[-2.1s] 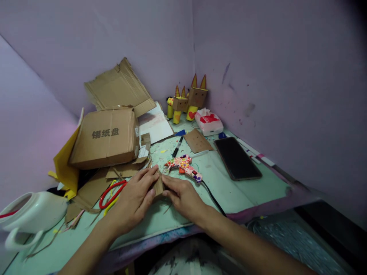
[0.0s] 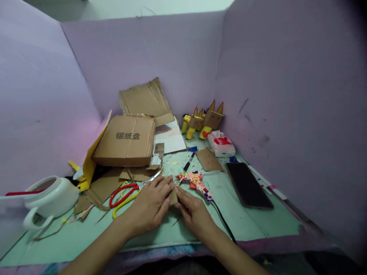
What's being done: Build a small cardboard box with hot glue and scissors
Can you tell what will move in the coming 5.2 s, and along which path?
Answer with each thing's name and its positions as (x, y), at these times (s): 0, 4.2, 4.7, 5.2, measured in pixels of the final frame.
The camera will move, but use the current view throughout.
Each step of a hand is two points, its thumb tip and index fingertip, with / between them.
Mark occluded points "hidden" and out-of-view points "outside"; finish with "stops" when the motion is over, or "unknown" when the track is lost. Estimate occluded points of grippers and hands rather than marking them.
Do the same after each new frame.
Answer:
right hand: (177, 204)/(168, 187) (202, 109)/(195, 105) (192, 171)/(188, 165) (195, 205)/(188, 201)

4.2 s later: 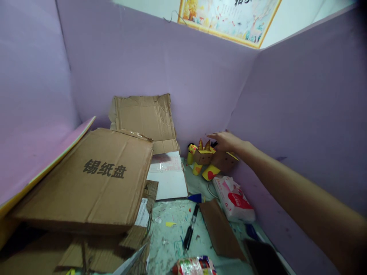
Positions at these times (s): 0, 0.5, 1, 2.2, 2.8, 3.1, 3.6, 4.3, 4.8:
right hand: (217, 146)/(207, 137) outside outside outside outside outside outside outside outside

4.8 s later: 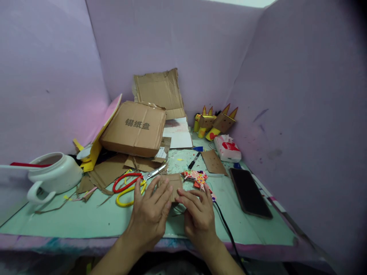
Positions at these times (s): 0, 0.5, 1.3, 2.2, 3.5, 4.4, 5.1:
left hand: (169, 200)/(176, 189) (169, 200)/(176, 188) (169, 200)/(176, 189) (168, 200)/(175, 188) (165, 202)/(174, 188) (165, 204)/(174, 188) (168, 195)/(164, 170)
right hand: (190, 205)/(177, 200) (190, 205)/(177, 200) (190, 205)/(177, 201) (190, 204)/(177, 200) (189, 205)/(176, 200) (189, 208)/(176, 200) (170, 200)/(182, 170)

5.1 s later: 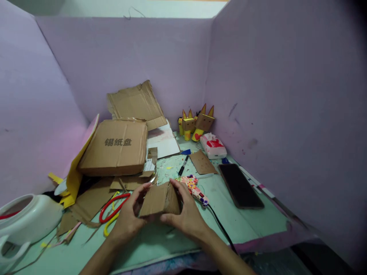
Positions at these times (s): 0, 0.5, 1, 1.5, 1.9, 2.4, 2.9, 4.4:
small cardboard box: (160, 201) (164, 202) (165, 208) (159, 216) (159, 219) (158, 217) (163, 204) (158, 212)
left hand: (157, 213)/(151, 186) (145, 216)/(157, 193) (159, 176)/(168, 180) (151, 180)/(158, 181) (151, 183)/(158, 186) (149, 179)/(160, 184) (150, 197)/(164, 175) (153, 186)/(160, 187)
right hand: (160, 218)/(168, 181) (165, 219)/(173, 185) (157, 229)/(174, 181) (165, 204)/(160, 194) (164, 206)/(162, 200) (167, 198)/(165, 196) (180, 188)/(174, 188) (164, 195)/(161, 196)

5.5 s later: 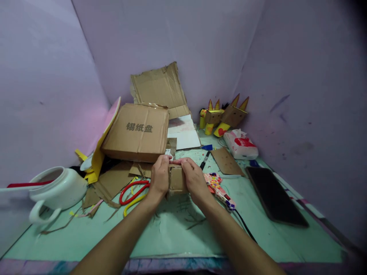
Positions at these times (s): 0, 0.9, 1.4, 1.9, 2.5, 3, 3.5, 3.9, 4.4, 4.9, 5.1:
small cardboard box: (177, 180) (182, 177) (182, 179) (182, 179) (191, 169) (189, 169) (186, 172) (187, 172) (196, 169) (189, 165) (183, 165)
left hand: (167, 156)/(174, 160) (172, 157)/(180, 164) (174, 161)/(181, 166) (174, 160)/(181, 164) (178, 157)/(187, 152) (198, 181)/(196, 162) (187, 172)/(184, 157) (183, 167)/(185, 155) (191, 185)/(178, 141) (188, 181)/(176, 148) (176, 164)/(173, 146)

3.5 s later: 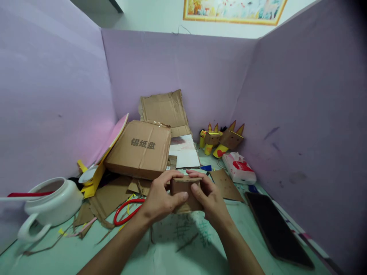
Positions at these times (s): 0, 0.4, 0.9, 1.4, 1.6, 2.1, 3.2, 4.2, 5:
small cardboard box: (186, 194) (187, 194) (197, 193) (190, 187) (184, 186) (172, 175) (181, 183) (208, 180) (209, 179)
red and yellow handled scissors: (131, 211) (131, 211) (131, 211) (131, 211) (131, 211) (131, 211) (131, 211) (139, 211) (167, 191)
left hand: (187, 194)/(185, 178) (184, 189)/(187, 176) (192, 209)/(181, 163) (189, 205)/(178, 169) (178, 185)/(176, 166) (160, 167)/(169, 164) (172, 176)/(178, 172) (129, 218)/(143, 198) (163, 193)/(170, 175)
right hand: (191, 184)/(188, 177) (196, 181)/(192, 175) (214, 186)/(211, 180) (195, 194)/(199, 166) (188, 190)/(191, 168) (204, 181)/(206, 167) (187, 191)/(194, 174) (212, 175)/(212, 173) (211, 175)/(214, 172)

